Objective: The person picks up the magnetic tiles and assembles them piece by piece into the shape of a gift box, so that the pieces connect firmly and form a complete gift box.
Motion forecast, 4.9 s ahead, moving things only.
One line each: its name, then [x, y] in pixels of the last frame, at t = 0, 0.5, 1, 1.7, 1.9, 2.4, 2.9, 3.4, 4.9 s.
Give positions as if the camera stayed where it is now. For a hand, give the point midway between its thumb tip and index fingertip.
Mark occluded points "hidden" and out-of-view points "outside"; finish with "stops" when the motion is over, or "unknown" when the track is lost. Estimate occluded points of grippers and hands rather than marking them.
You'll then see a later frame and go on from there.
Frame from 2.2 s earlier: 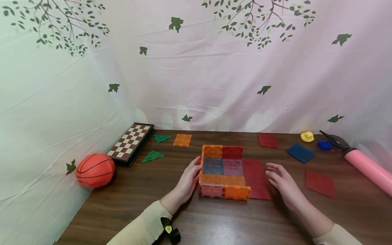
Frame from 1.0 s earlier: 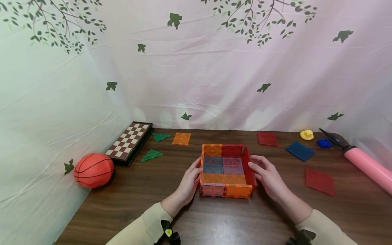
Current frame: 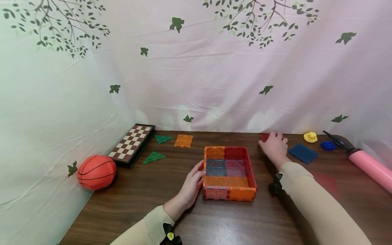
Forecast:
red square tile: [265, 137] [265, 137] [240, 136] [214, 156] stops
blue square tile: [303, 153] [303, 153] [303, 153] [303, 153] [303, 153] [303, 153] [303, 153] [303, 153] [255, 144]
right hand: [271, 139] [270, 140] [242, 138] [216, 159] [215, 159] [215, 158] [217, 155] [274, 137] [259, 147]

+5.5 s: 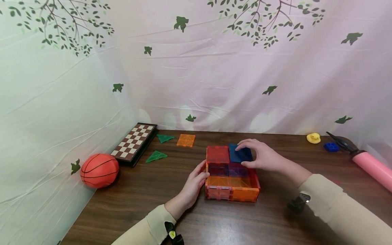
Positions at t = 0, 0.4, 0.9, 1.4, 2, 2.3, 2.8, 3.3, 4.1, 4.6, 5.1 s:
red square tile: [330, 181] [330, 181] [330, 181] [326, 183] [305, 172] [269, 166] [226, 171] [217, 174] stops
left hand: [211, 167] [210, 165] [213, 152] [214, 152] [213, 151] [214, 151] [214, 151] [214, 151] [214, 151] [209, 147] [193, 137]
right hand: [243, 158] [243, 158] [279, 158] [324, 186] [303, 176] [267, 170] [225, 175] [215, 180] [216, 181] [229, 165] [251, 147]

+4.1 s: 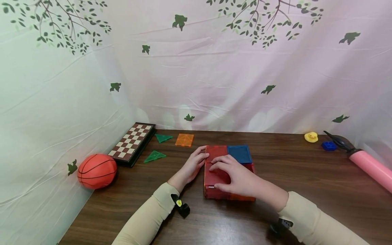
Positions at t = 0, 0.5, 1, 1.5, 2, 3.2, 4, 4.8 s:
magnetic tile box: [228, 193] [228, 193] [228, 193] [228, 193] [228, 193] [228, 193] [234, 176] [234, 175]
red square tile: [216, 152] [216, 152] [216, 152] [216, 152] [216, 152] [216, 152] [217, 154] [215, 165]
blue square tile: [240, 154] [240, 154] [240, 154] [240, 154] [240, 154] [240, 154] [240, 155] [229, 151]
red square tile: [216, 174] [217, 175] [217, 175] [217, 175] [217, 175] hidden [217, 175] [235, 181]
orange square tile: [184, 140] [184, 140] [191, 137] [191, 139] [200, 134] [245, 177] [243, 176] [249, 165]
left hand: [213, 151] [208, 146] [191, 137] [191, 139] [202, 136] [248, 181] [210, 150] [205, 170]
right hand: [215, 181] [228, 165] [250, 146] [249, 150] [248, 150] [249, 150] [258, 175] [268, 167]

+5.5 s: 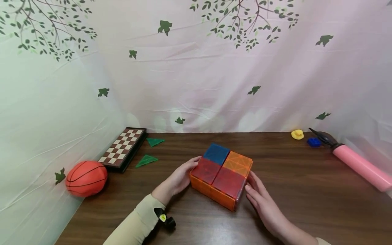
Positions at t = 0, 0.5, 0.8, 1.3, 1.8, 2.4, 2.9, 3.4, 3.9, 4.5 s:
red square tile: [206, 170] [211, 178] stops
red square tile: [229, 182] [237, 180] stops
green triangle tile: [146, 161] [146, 161] [146, 161] [149, 158] [166, 166] [168, 169] [178, 162] [210, 159] [212, 163] [213, 163]
left hand: [203, 161] [205, 172] [200, 169] [154, 165] [166, 172] [167, 168] [177, 163] [208, 157] [213, 162] [213, 160]
right hand: [253, 178] [250, 170] [251, 167] [249, 154] stops

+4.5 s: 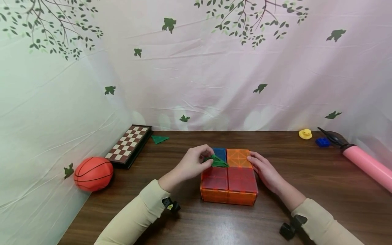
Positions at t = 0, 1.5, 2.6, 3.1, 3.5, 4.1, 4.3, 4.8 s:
green triangle tile: [159, 139] [180, 152] [187, 156] [187, 158] [196, 148] [238, 152] [242, 156] [245, 161]
left hand: [217, 159] [181, 161] [183, 159] [185, 156] [195, 147] [237, 147] [242, 152] [246, 157]

